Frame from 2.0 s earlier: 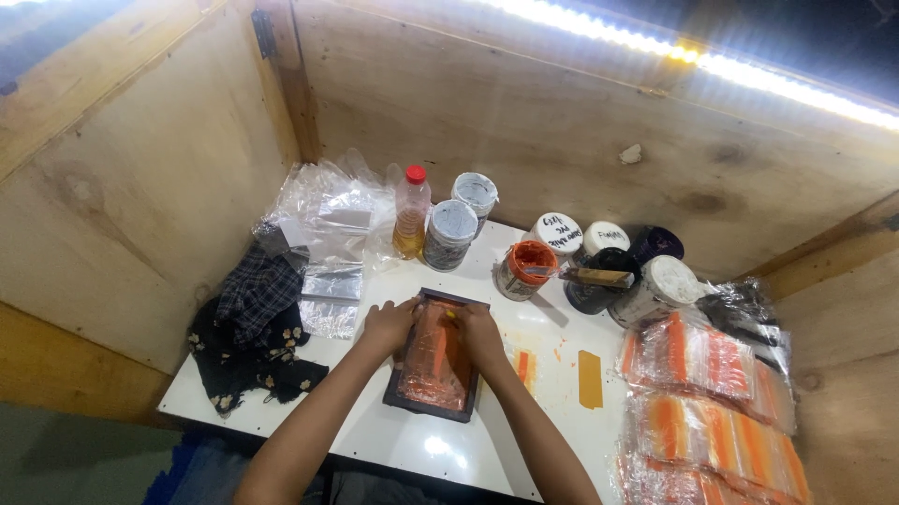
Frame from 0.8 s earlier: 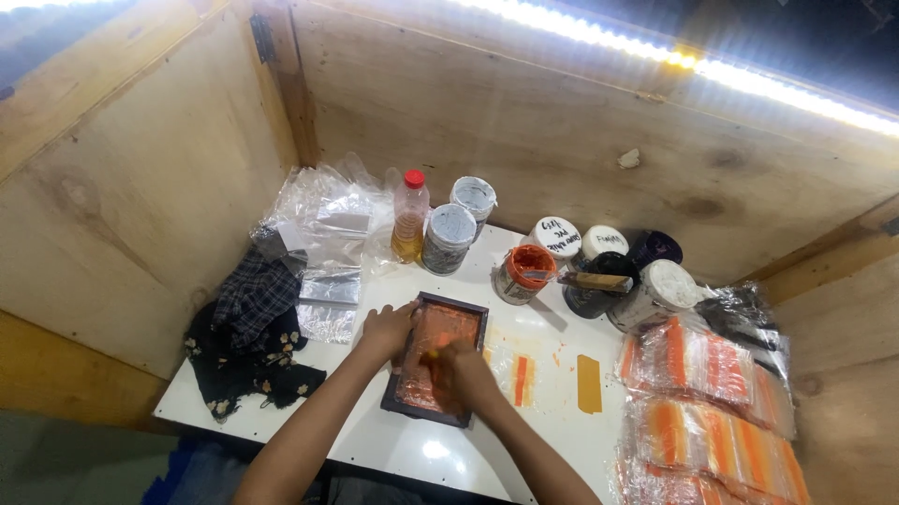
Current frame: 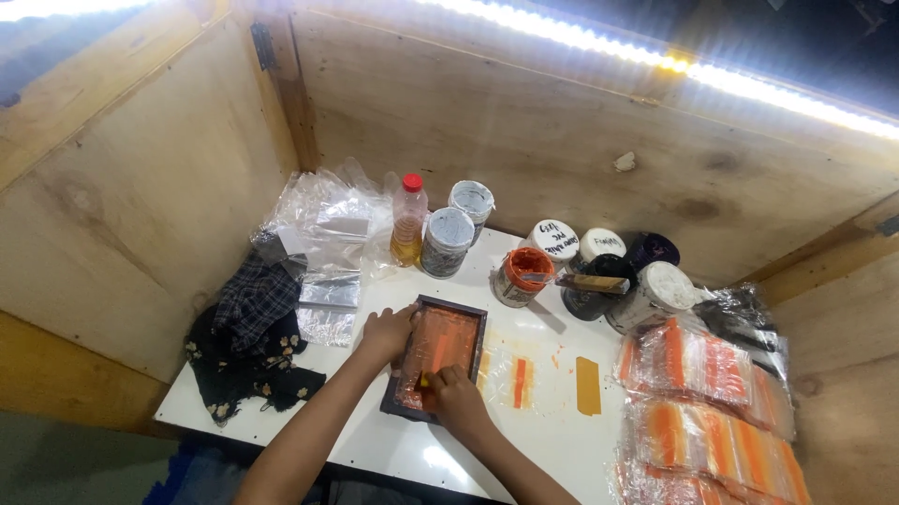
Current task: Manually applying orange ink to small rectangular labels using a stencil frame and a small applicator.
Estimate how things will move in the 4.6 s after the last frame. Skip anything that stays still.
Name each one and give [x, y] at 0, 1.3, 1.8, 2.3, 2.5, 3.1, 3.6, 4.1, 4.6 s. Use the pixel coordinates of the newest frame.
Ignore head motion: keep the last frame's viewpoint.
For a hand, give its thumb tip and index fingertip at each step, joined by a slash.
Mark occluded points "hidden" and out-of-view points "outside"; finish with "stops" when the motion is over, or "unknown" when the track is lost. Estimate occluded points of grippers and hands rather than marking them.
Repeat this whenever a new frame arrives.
small yellow squeegee: [426, 380] [428, 390] [445, 323] [433, 341] [429, 366] [445, 348] [443, 333] [430, 394] [452, 314]
left hand: [391, 373]/[417, 312] [397, 360]/[418, 310] [391, 369]/[402, 342] [390, 352]/[408, 325] [390, 376]/[410, 318] [391, 363]/[398, 345] [410, 335]/[412, 326] stops
right hand: [424, 396]/[426, 374] [432, 404]/[428, 384] [449, 329]/[447, 322] [439, 350]/[438, 341] [426, 380]/[429, 363] [445, 356]/[441, 349] [444, 348]/[444, 335] [439, 407]/[431, 386] [449, 320]/[456, 311]

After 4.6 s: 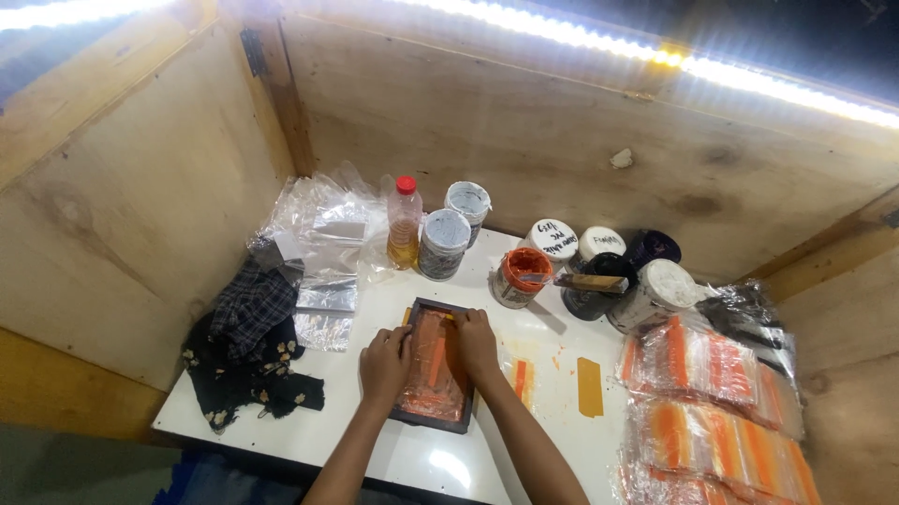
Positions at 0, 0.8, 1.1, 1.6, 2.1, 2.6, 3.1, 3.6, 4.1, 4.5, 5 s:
small yellow squeegee: [449, 317] [427, 391] [440, 328] [425, 366] [438, 366] [451, 335] [433, 397] [448, 323] [435, 363] [431, 400] [455, 316]
right hand: [446, 323]/[453, 314] [421, 404]/[420, 391] [437, 338]/[437, 330] [427, 377]/[425, 363] [440, 379]/[428, 373] [455, 343]/[455, 330] [440, 413]/[436, 392] [448, 331]/[449, 324] [429, 380]/[429, 365] [429, 412]/[430, 398] [466, 322]/[460, 317]

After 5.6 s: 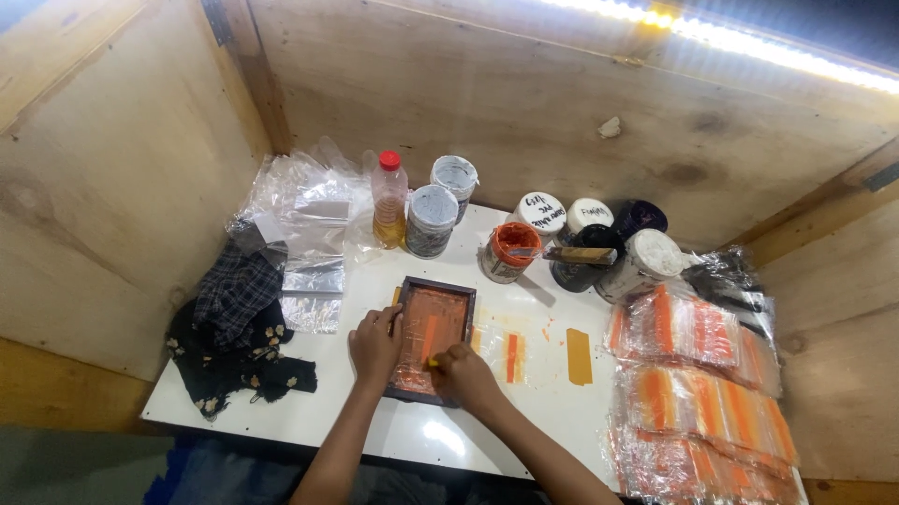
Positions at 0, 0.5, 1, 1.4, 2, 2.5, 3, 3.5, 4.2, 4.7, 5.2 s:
small yellow squeegee: [433, 362] [442, 301] [427, 316] [413, 372] [429, 302] [412, 377] [445, 294] [430, 341] [444, 297] [423, 341] [433, 333]
right hand: [431, 378]/[434, 364] [440, 312]/[439, 304] [430, 327]/[427, 319] [423, 384]/[415, 365] [431, 310]/[429, 304] [424, 385]/[413, 374] [451, 297]/[449, 295] [429, 357]/[428, 346] [451, 302]/[448, 297] [424, 358]/[422, 341] [433, 348]/[431, 342]

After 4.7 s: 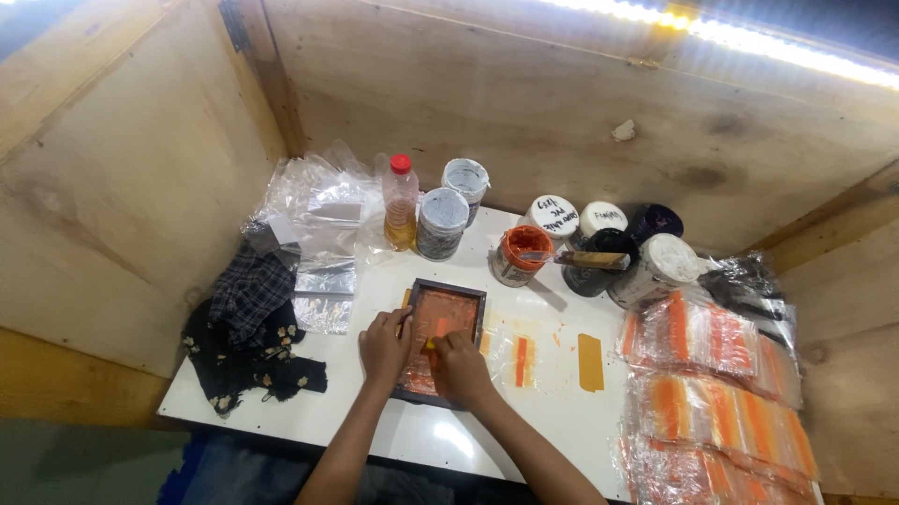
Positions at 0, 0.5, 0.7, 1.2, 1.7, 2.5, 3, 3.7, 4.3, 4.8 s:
small yellow squeegee: [431, 345] [441, 337] [457, 302] [450, 349] [447, 353] [431, 339] [429, 345] [429, 359] [447, 310] [436, 359]
right hand: [432, 362]/[430, 345] [441, 352]/[439, 346] [463, 304]/[461, 300] [454, 362]/[453, 348] [438, 362]/[437, 366] [434, 366]/[432, 341] [434, 363]/[427, 345] [442, 372]/[432, 357] [457, 327]/[450, 308] [438, 372]/[438, 356]

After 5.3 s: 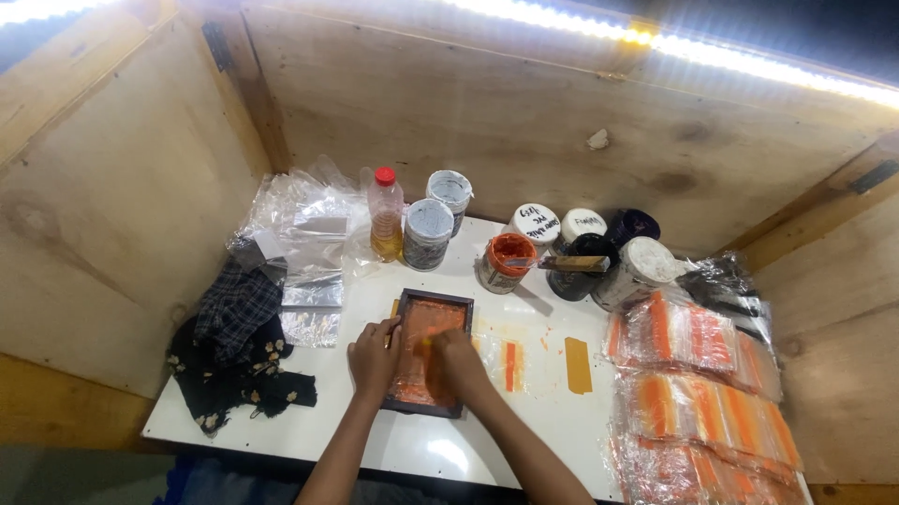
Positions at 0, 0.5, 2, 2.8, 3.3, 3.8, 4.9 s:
dark stencil frame with orange ink: [427, 352] [425, 352] [425, 353] [425, 350] [428, 351] [427, 349] [349, 346]
small yellow squeegee: [427, 344] [426, 339] [436, 297] stops
clear plastic label sheet with orange stripes: [493, 362] [493, 362] [493, 362] [500, 361] [497, 361] [497, 359] [473, 357]
left hand: [397, 329]/[396, 324] [397, 329]/[397, 322] [396, 331]/[396, 323] [404, 337]/[391, 326] [402, 331]/[393, 324] [402, 331]/[391, 327] [318, 335]/[308, 329]
right hand: [423, 364]/[420, 349] [427, 355]/[424, 344] [492, 307]/[483, 290] [538, 354]/[526, 342] [512, 363]/[520, 355] [534, 366]/[527, 347] [532, 360]/[528, 343]

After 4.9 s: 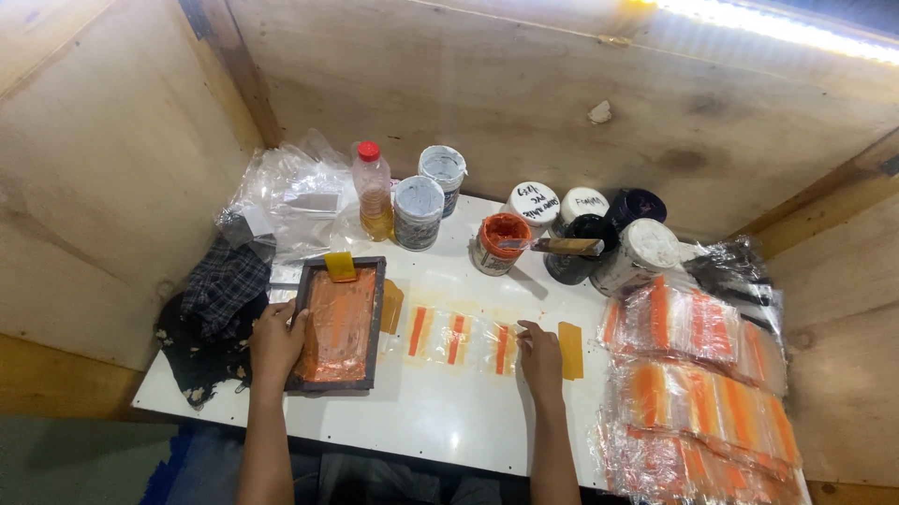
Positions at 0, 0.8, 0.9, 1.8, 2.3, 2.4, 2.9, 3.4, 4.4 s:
dark stencil frame with orange ink: [336, 324] [381, 332] stops
small yellow squeegee: [340, 267] [340, 267] [340, 267] [340, 267] [340, 267] [340, 267] [301, 290] [281, 312] [288, 303]
left hand: [304, 313]/[295, 306] [355, 315]/[347, 304] [355, 314]/[348, 305] stops
right hand: [522, 344]/[519, 326] [530, 343]/[528, 326] [530, 343]/[528, 326] [529, 342]/[528, 324] [531, 339]/[532, 323] [530, 336]/[534, 322] [411, 279]/[406, 261] [387, 313]/[386, 304] [406, 292]/[402, 286]

